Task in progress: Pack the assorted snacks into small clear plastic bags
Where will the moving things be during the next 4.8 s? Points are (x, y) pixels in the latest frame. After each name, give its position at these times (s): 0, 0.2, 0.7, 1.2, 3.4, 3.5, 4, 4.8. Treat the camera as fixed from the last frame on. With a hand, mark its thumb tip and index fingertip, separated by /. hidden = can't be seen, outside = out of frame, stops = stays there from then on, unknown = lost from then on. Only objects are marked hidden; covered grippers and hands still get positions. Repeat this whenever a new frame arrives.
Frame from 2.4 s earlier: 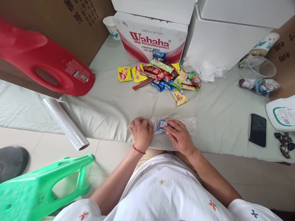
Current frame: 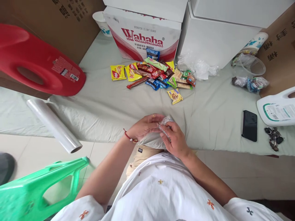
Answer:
blue snack packet in clear film: (166, 123) (168, 123) (166, 125) (170, 123) (270, 72) stops
clear plastic film sheet: hidden hidden hidden hidden hidden (209, 79) (189, 116) (182, 119)
crumpled plastic film wad: hidden hidden hidden hidden hidden (208, 72) (170, 114) (168, 95)
left hand: (165, 125)/(165, 121) (166, 121)/(164, 122) (165, 120)/(159, 114) (172, 124)/(172, 119) (138, 130)/(137, 130) (148, 129)/(148, 129) (173, 114)/(169, 119) (183, 122)/(180, 125)
right hand: (161, 134)/(157, 125) (164, 138)/(158, 130) (173, 136)/(165, 128) (175, 124)/(171, 118) unknown

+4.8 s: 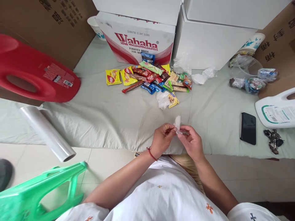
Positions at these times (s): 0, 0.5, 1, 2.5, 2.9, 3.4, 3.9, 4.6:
clear plastic film sheet: (177, 124) (171, 129) (172, 133) (176, 122) (179, 136) (176, 136) (170, 136) (169, 139)
left hand: (178, 127)/(176, 131) (164, 121)/(168, 125) (174, 126)/(169, 132) (179, 125)/(177, 129) (166, 125)/(165, 130) (166, 133)/(168, 136) (143, 127)/(141, 130) (152, 137)/(150, 139)
right hand: (180, 134)/(180, 129) (182, 133)/(181, 134) (179, 135)/(175, 132) (180, 132)/(178, 125) (196, 126)/(196, 123) (185, 122)/(182, 124) (199, 122)/(199, 123) (189, 126)/(183, 124)

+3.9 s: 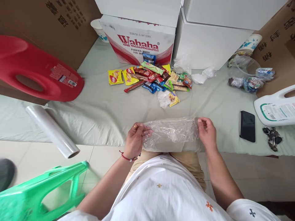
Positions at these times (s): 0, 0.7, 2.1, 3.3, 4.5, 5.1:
yellow cookie packet: (174, 99) (174, 99) (174, 99) (174, 99) (174, 99) (180, 95)
left hand: (145, 124)/(143, 128) (154, 134)/(152, 136) (158, 128)/(157, 131) (163, 132)/(160, 121) (152, 128)/(149, 116) unknown
right hand: (200, 120)/(199, 120) (190, 123)/(184, 121) (173, 127)/(174, 130) (195, 127)/(200, 117) (197, 116)/(196, 116) (179, 101)/(183, 91)

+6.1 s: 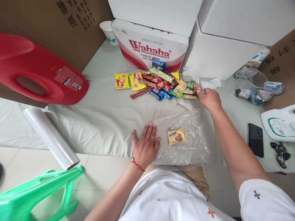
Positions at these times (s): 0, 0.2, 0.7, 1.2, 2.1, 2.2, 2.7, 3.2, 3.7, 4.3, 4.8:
clear plastic film sheet: (182, 139) (182, 139) (182, 144) (184, 139) (181, 142) (181, 144) (181, 143) (180, 144) (173, 147) (173, 150) (177, 152)
crumpled plastic film wad: (186, 104) (186, 104) (186, 104) (205, 101) (208, 82) stops
brown snack packet: (198, 90) (197, 88) (183, 131) (179, 136) (179, 136) (177, 136) (178, 137) (178, 137) (176, 138) (177, 138) (179, 139)
left hand: (158, 138)/(157, 125) (158, 138)/(157, 125) (158, 138)/(157, 125) (158, 138)/(157, 125) (157, 138)/(157, 125) (158, 138)/(157, 126) (157, 138)/(157, 126) (155, 141)/(148, 126) (160, 134)/(158, 110) (146, 156)/(152, 161) (177, 140)/(184, 142)
right hand: (195, 92)/(199, 93) (193, 88)/(199, 90) (185, 136)/(180, 123) (204, 103)/(205, 100) (181, 126)/(177, 121) (178, 142)/(173, 128) (174, 123)/(170, 113) (179, 120)/(177, 122) (181, 139)/(175, 139) (184, 144)/(176, 148) (183, 146)/(180, 151)

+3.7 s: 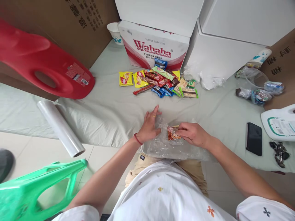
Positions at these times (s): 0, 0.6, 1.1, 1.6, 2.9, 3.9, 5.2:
clear plastic film sheet: (171, 141) (172, 144) (175, 145) (184, 139) (176, 142) (166, 136) (182, 131)
left hand: (160, 129)/(158, 106) (145, 149)/(151, 153) (175, 133)/(182, 135) (177, 139)/(179, 135) (169, 152)/(178, 147) (149, 130)/(148, 131) (174, 134)/(179, 127)
right hand: (179, 134)/(173, 133) (182, 139)/(175, 142) (181, 140)/(179, 145) (194, 152)/(187, 146) (177, 128)/(176, 130) (175, 128)/(176, 130) (201, 123)/(200, 122)

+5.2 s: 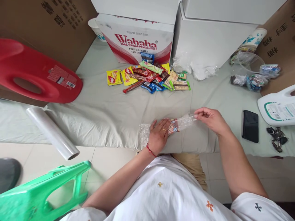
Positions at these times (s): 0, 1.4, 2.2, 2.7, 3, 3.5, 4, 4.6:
clear plastic film sheet: (174, 126) (174, 123) (163, 133) (159, 132) (163, 129) (167, 125) (171, 124) (167, 124)
brown snack packet: (172, 126) (173, 124) (168, 128) (165, 128) (164, 129) (167, 127) (168, 124) (167, 124)
left hand: (167, 129)/(171, 122) (168, 127)/(171, 119) (153, 134)/(152, 135) (156, 137)/(149, 134) (164, 131)/(159, 125) (164, 131)/(166, 117) (169, 126)/(172, 119) (172, 127)/(168, 117)
right hand: (193, 116)/(193, 115) (180, 112)/(180, 117) (157, 146)/(160, 127) (164, 134)/(161, 123) (165, 135)/(168, 116) (166, 134)/(170, 118) (174, 126)/(175, 126) (170, 125)/(165, 116)

